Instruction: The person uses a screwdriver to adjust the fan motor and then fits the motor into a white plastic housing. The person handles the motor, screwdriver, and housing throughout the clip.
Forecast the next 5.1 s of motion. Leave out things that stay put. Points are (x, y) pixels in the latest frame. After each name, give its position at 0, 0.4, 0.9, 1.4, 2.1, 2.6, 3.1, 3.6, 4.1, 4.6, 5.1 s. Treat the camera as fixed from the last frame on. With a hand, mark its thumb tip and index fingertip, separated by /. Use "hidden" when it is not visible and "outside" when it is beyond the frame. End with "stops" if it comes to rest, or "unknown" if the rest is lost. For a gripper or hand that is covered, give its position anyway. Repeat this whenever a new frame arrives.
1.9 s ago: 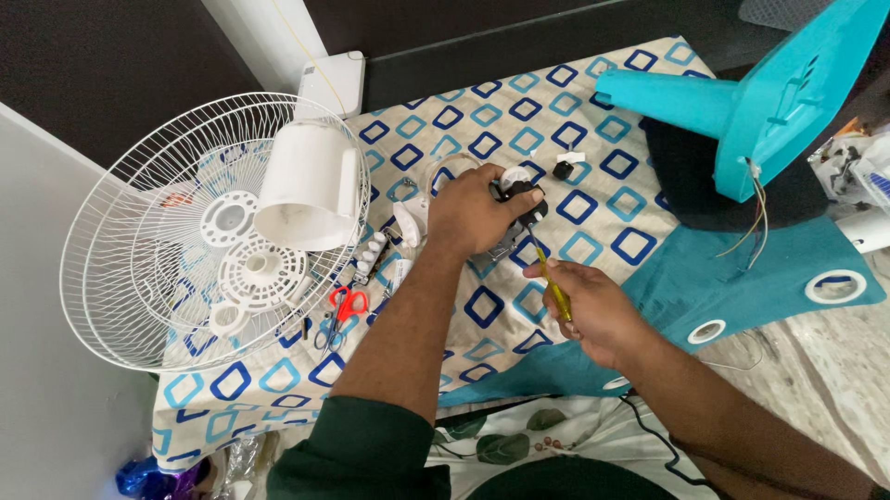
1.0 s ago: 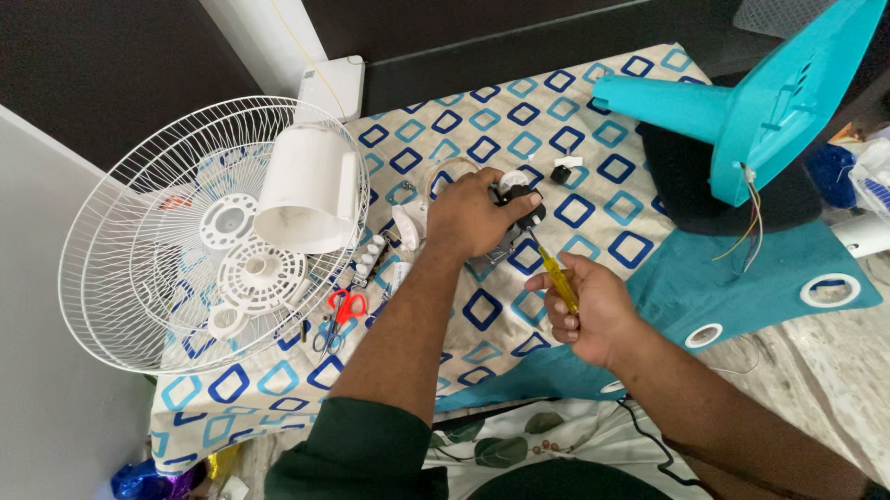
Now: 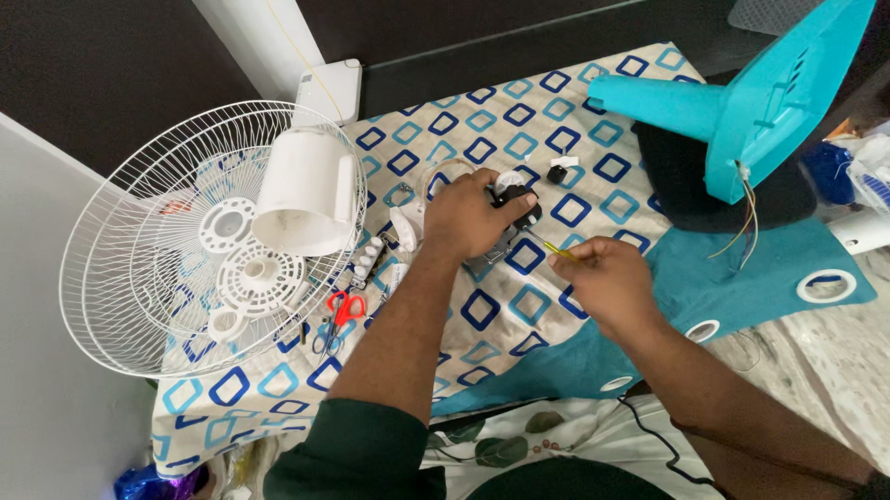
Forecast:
yellow-handled screwdriver: (560, 251) (596, 230) (616, 226) (618, 233) (578, 216) (574, 214) (570, 209) (577, 208) (578, 209) (609, 186) (608, 208)
grey metal fan motor: (503, 225) (512, 217) (520, 230) (515, 234) (511, 235) (506, 234) (501, 231) (500, 229) (497, 230) stops
left hand: (536, 202)/(493, 180) (528, 185)/(491, 173) (532, 275)/(511, 196) (515, 274)/(505, 202) (514, 280)/(508, 215) (515, 275)/(501, 209) (512, 273)/(498, 202) (510, 272)/(489, 200) (506, 274)/(485, 201) (477, 277)/(445, 213) (385, 310)/(373, 298)
right hand: (552, 256)/(558, 261) (599, 236)/(589, 250) (620, 231)/(603, 245) (577, 246)/(603, 263) (548, 252)/(553, 211) (549, 237)/(568, 228) (542, 232)/(561, 230) (546, 229)/(563, 228) (543, 234)/(557, 228) (601, 201)/(603, 187) (541, 238)/(563, 197)

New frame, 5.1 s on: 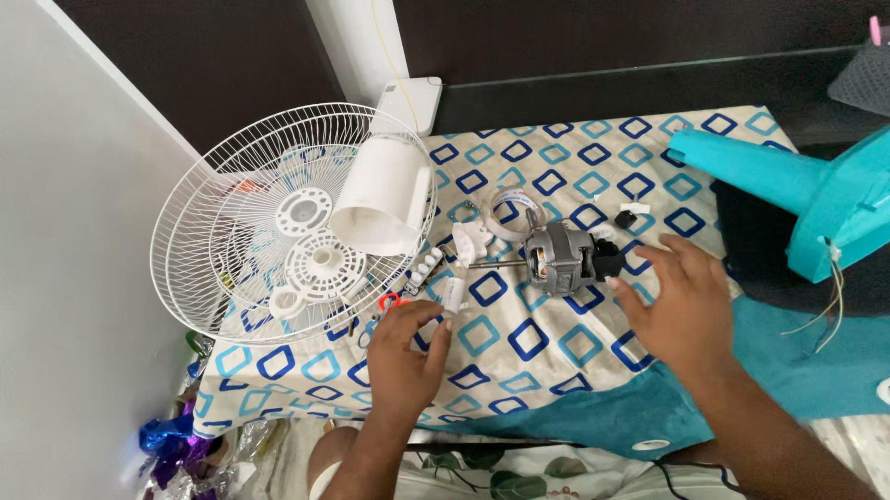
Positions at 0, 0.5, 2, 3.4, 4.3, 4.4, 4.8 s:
yellow-handled screwdriver: (685, 260) (683, 284) stops
grey metal fan motor: (563, 260) (561, 262) (589, 307) stops
left hand: (448, 322)/(438, 308) (480, 323)/(471, 304) (598, 347)/(550, 269) (600, 340)/(559, 273) (586, 335)/(542, 265) (568, 328)/(532, 269) (371, 202)/(291, 180)
right hand: (610, 280)/(640, 244) (535, 301)/(568, 224) (615, 282)/(636, 251) (619, 274)/(607, 272) (662, 274)/(682, 258) (628, 319)/(650, 266) (606, 350)/(617, 265)

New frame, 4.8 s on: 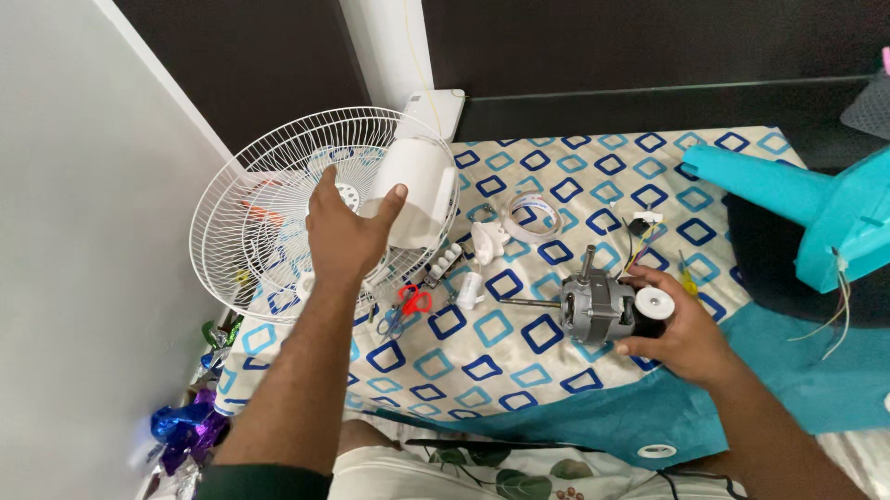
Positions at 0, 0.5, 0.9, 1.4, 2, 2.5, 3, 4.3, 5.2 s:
grey metal fan motor: (599, 308) (596, 310) (596, 311) (598, 311) (592, 308) (642, 273) (647, 293) (617, 314) (626, 292)
white plastic motor housing: (414, 193) (391, 167) (478, 200) (464, 260) (459, 257) (462, 252) (522, 270) (525, 265) (532, 290)
left hand: (401, 196)/(327, 171) (381, 178)/(366, 196) (424, 247)/(465, 241) (447, 307)/(459, 284) (458, 312)/(446, 285) (469, 312)/(451, 276) (528, 315)/(501, 282) (556, 306)/(486, 267) (578, 318)/(536, 300)
right hand: (616, 352)/(629, 272) (608, 354)/(623, 287) (605, 352)/(627, 272) (606, 348)/(649, 260) (591, 356)/(594, 266) (616, 298)/(627, 263) (699, 268)/(639, 263) (654, 305)/(617, 293) (641, 305)/(622, 287)

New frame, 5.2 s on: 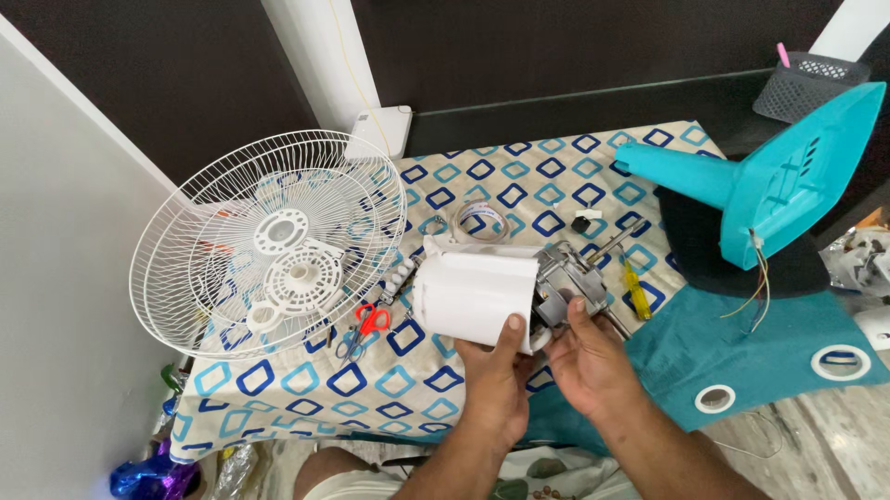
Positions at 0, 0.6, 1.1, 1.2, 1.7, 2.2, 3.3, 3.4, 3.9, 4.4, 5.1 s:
grey metal fan motor: (565, 287) (553, 283) (544, 287) (546, 286) (539, 279) (553, 285) (565, 301) (558, 303) (570, 282) (549, 295) (528, 286)
white plastic motor housing: (476, 294) (470, 292) (461, 293) (462, 293) (454, 288) (462, 274) (480, 260) (478, 266) (486, 274) (494, 278) (478, 266)
left hand: (518, 317)/(483, 304) (505, 317)/(514, 299) (496, 322)/(503, 301) (495, 322)/(502, 301) (490, 315)/(499, 297) (510, 312)/(500, 283) (477, 263)/(461, 256) (472, 267)/(460, 262) (468, 261)/(482, 266) (473, 263)/(511, 274) (457, 264)/(484, 263)
right hand: (577, 299)/(562, 283) (622, 293)/(572, 277) (598, 285)/(574, 261) (598, 287)/(574, 264) (688, 298)/(565, 260) (598, 296)/(567, 272) (589, 286)/(550, 289) (583, 299)/(557, 281) (567, 318)/(591, 254) (543, 333)/(557, 264) (572, 352)/(556, 291)

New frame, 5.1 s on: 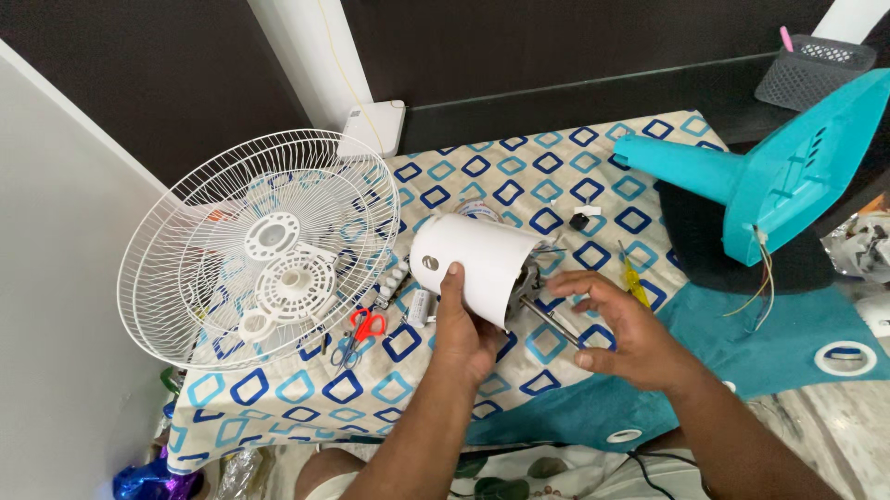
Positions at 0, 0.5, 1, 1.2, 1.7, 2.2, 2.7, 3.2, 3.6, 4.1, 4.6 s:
grey metal fan motor: (526, 285) (553, 305) hidden hidden hidden hidden hidden hidden hidden (541, 296) (547, 302)
white plastic motor housing: (474, 265) (495, 264) (512, 272) (514, 270) (522, 273) (520, 274) (520, 275) (532, 279) (541, 281) (473, 258) (460, 259)
left hand: (453, 264)/(480, 261) (491, 279)/(476, 256) (504, 288)/(487, 258) (511, 291)/(488, 256) (526, 296)/(500, 257) (511, 284)/(501, 260) (510, 286)/(496, 264) (538, 306)/(500, 262) (549, 320)/(507, 259) (450, 278)/(471, 263) (425, 280)/(466, 258)
right hand: (572, 354)/(554, 291) (516, 324)/(525, 306) (532, 307)/(561, 307) (552, 292)/(555, 303) (558, 305)/(550, 276) (551, 320)/(549, 301) (559, 323)/(549, 299) (579, 328)/(561, 290) (596, 324)/(570, 291) (581, 316)/(574, 329) (599, 307)/(580, 321)

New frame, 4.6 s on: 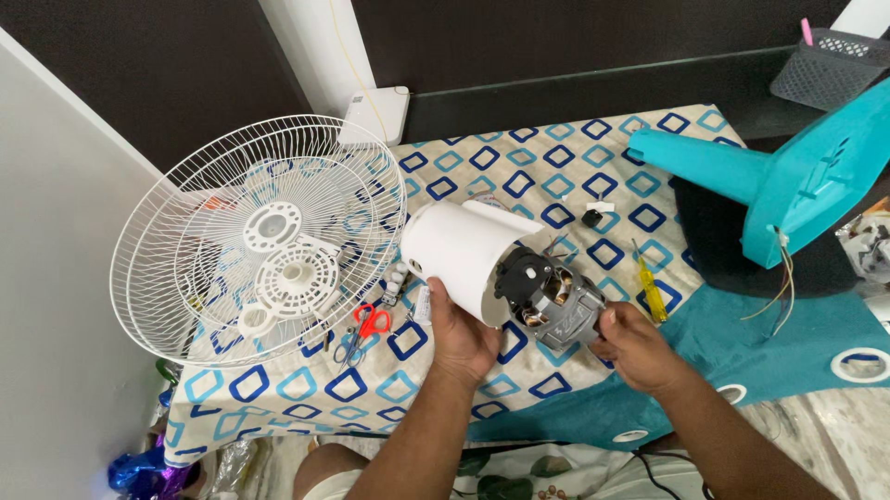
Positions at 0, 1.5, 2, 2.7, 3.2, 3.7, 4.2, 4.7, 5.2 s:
grey metal fan motor: (553, 301) (537, 315) (531, 311) (550, 315) (552, 317) (554, 317) (555, 307) (566, 308) (555, 317)
white plastic motor housing: (466, 257) (484, 253) (485, 250) (479, 249) (493, 253) (493, 254) (481, 251) (510, 257) (507, 257)
left hand: (430, 278)/(472, 256) (441, 272)/(487, 255) (438, 271)/(489, 251) (435, 269)/(489, 248) (451, 274)/(496, 259) (457, 281)/(495, 259) (455, 281)/(496, 260) (478, 281)/(515, 265) (473, 277)/(513, 264)
right hand: (608, 308)/(587, 322) (529, 346)/(570, 282) (513, 350)/(537, 260) (533, 351)/(551, 273) (533, 349)/(550, 277) (532, 346)/(550, 276) (544, 328)/(552, 268) (539, 316)/(543, 261) (547, 325)/(541, 272)

